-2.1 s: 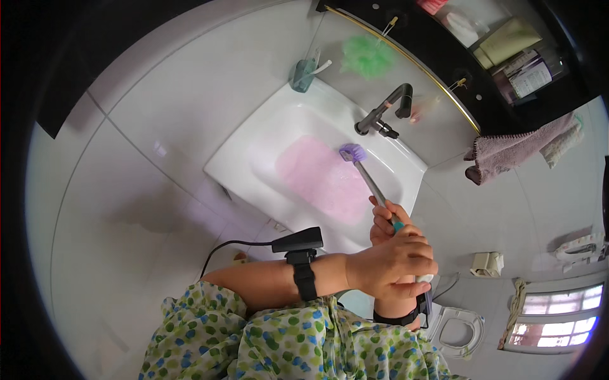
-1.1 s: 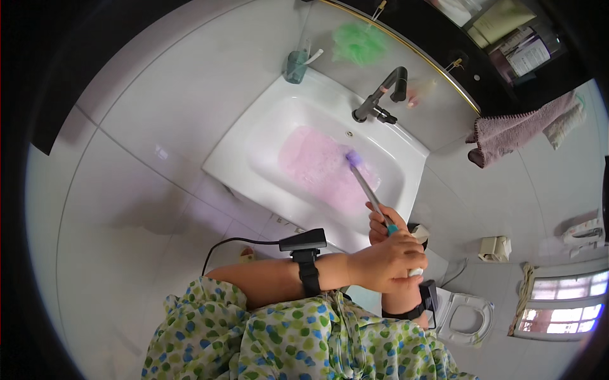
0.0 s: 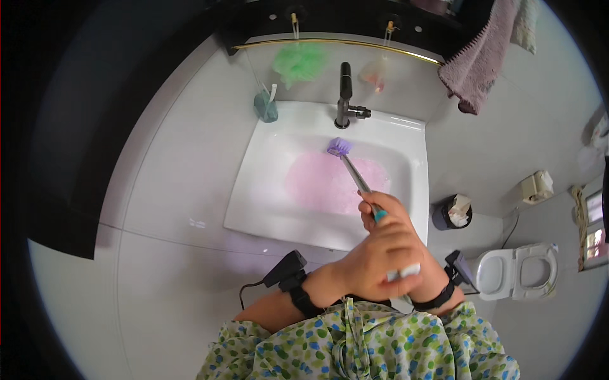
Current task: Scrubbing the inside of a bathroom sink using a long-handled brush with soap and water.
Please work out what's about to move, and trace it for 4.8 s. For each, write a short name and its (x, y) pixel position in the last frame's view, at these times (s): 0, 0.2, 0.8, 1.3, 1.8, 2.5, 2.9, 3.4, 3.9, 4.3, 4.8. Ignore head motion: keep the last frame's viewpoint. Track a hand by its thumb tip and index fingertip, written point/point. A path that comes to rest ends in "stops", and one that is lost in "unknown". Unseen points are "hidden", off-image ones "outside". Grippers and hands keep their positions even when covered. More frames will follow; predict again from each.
long-handled purple scrub brush: (369, 198) (363, 198) (392, 211) (404, 173) (420, 164) (421, 154) (416, 161) (422, 164) (419, 158) (418, 195) (362, 231)
left hand: (417, 279)/(420, 263) (405, 270)/(404, 257) (430, 297)/(440, 277) (464, 216)/(466, 199) (488, 191)/(488, 177) (484, 179)/(483, 166) (476, 181)/(477, 170) (484, 186)/(484, 176) (482, 182)/(480, 171) (475, 245)/(475, 231) (401, 332)/(382, 302)
right hand: (363, 191)/(366, 205) (354, 192)/(354, 205) (385, 210)/(387, 220) (413, 181)/(403, 173) (439, 162)/(427, 158) (446, 157)/(432, 153) (439, 163)/(431, 159) (437, 165)/(428, 162) (444, 166)/(437, 161) (421, 198)/(410, 198) (364, 255)/(353, 228)

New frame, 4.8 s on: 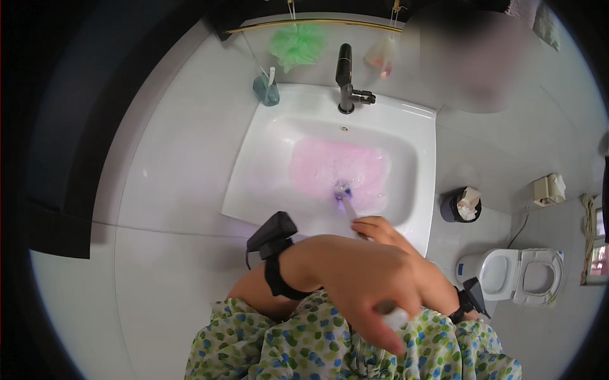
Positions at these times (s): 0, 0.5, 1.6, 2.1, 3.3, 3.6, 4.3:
long-handled purple scrub brush: (361, 233) (350, 233) (338, 248) (371, 249) (308, 200) (288, 225) (255, 302)
left hand: (389, 348)/(374, 314) (350, 315)/(340, 310) (380, 342)/(366, 331) (399, 346)/(401, 331) (364, 271)/(345, 275) (369, 312)/(341, 308) outside
right hand: (364, 254)/(354, 226) (342, 237)/(348, 228) (338, 252)/(340, 245) (374, 252)/(372, 244) (307, 196)/(302, 188) (290, 223)/(284, 215) (256, 268)/(250, 263)

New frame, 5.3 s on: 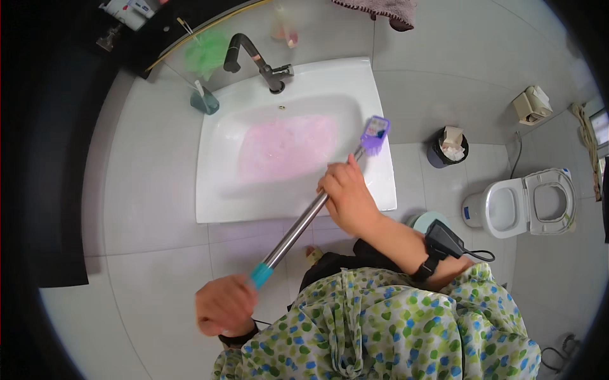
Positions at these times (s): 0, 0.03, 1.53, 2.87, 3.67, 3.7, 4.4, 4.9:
long-handled purple scrub brush: (299, 226) (304, 217) (282, 258) (279, 256) (276, 195) (278, 199) (302, 161) (328, 167)
left hand: (219, 327)/(232, 325) (227, 318)/(238, 318) (148, 306)/(183, 323) (153, 300)/(181, 318) (168, 256)/(194, 279) (162, 262)/(190, 284) (285, 244)/(276, 246) (308, 280)/(291, 272)
right hand: (327, 196)/(322, 187) (326, 188)/(323, 180) (312, 246)/(310, 235) (303, 244)/(299, 233) (305, 173)/(304, 165) (306, 182)/(305, 173) (311, 130)/(311, 120) (333, 127)/(338, 123)

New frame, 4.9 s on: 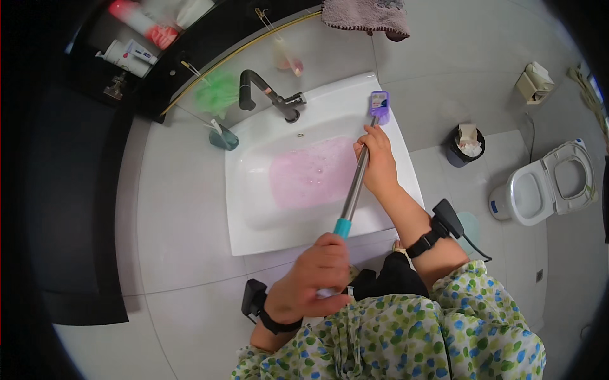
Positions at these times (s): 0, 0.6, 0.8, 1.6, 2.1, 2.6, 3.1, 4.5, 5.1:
long-handled purple scrub brush: (356, 187) (358, 176) (349, 167) (328, 197) (279, 181) (257, 205) (252, 222) (335, 218) (249, 253)
left hand: (350, 295)/(333, 290) (374, 271)/(383, 266) (382, 256)/(378, 243) (361, 304)/(339, 293) (308, 241)/(297, 248) (299, 252)/(287, 263) (299, 264)/(285, 278) (376, 260)/(365, 270) (280, 298)/(266, 311)
right hand: (355, 147)/(358, 142) (352, 135)/(352, 131) (337, 131)/(337, 127) (323, 160)/(324, 153) (272, 152)/(272, 150) (246, 183)/(246, 180) (240, 204)/(241, 198) (343, 231)/(330, 215) (258, 174)/(256, 170)

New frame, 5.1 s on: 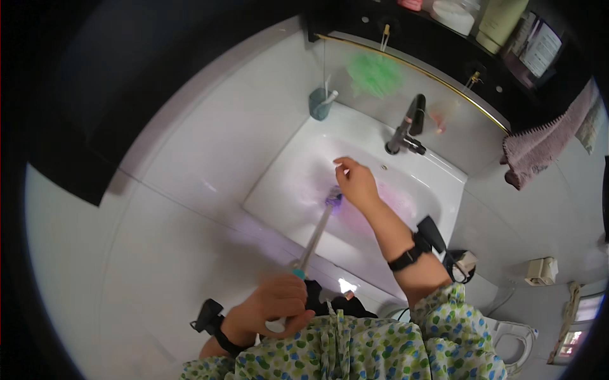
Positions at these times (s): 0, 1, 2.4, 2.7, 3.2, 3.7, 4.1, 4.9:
long-handled purple scrub brush: (310, 249) (288, 217) (348, 235) (347, 270) (360, 288) (367, 281) (358, 261) (364, 269)
teal cup with toothbrush and toothpaste: (320, 104) (335, 108) (323, 101) stops
left hand: (312, 310)/(290, 315) (270, 281)/(254, 277) (335, 289)/(319, 288) (336, 330)/(319, 331) (359, 353)/(348, 352) (350, 343)/(342, 341) (355, 329)/(345, 322) (354, 327)/(344, 323)
right hand: (337, 169)/(335, 163) (345, 113)/(344, 113) (336, 229)/(336, 233) (331, 257)/(331, 264) (349, 269)/(344, 278) (355, 261)/(351, 271) (351, 243)/(345, 253) (362, 250)/(356, 260)

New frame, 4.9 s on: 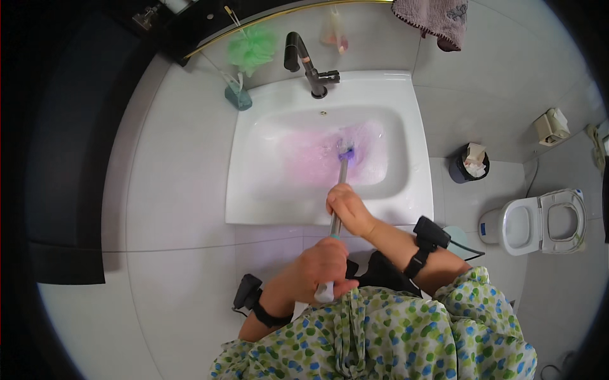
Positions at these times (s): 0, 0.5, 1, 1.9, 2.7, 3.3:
long-handled purple scrub brush: (337, 217) (326, 204) (312, 197) (246, 253) (326, 225) (320, 218)
left hand: (354, 281)/(335, 282) (357, 276)/(332, 273) (349, 260)/(325, 259) (317, 355)/(292, 339) (342, 298)/(323, 297) (342, 283)/(330, 286)
right hand: (330, 199)/(335, 212) (322, 185)/(327, 202) (317, 175)/(319, 197) (241, 225)/(257, 246) (331, 205)/(330, 219) (325, 203)/(323, 212)

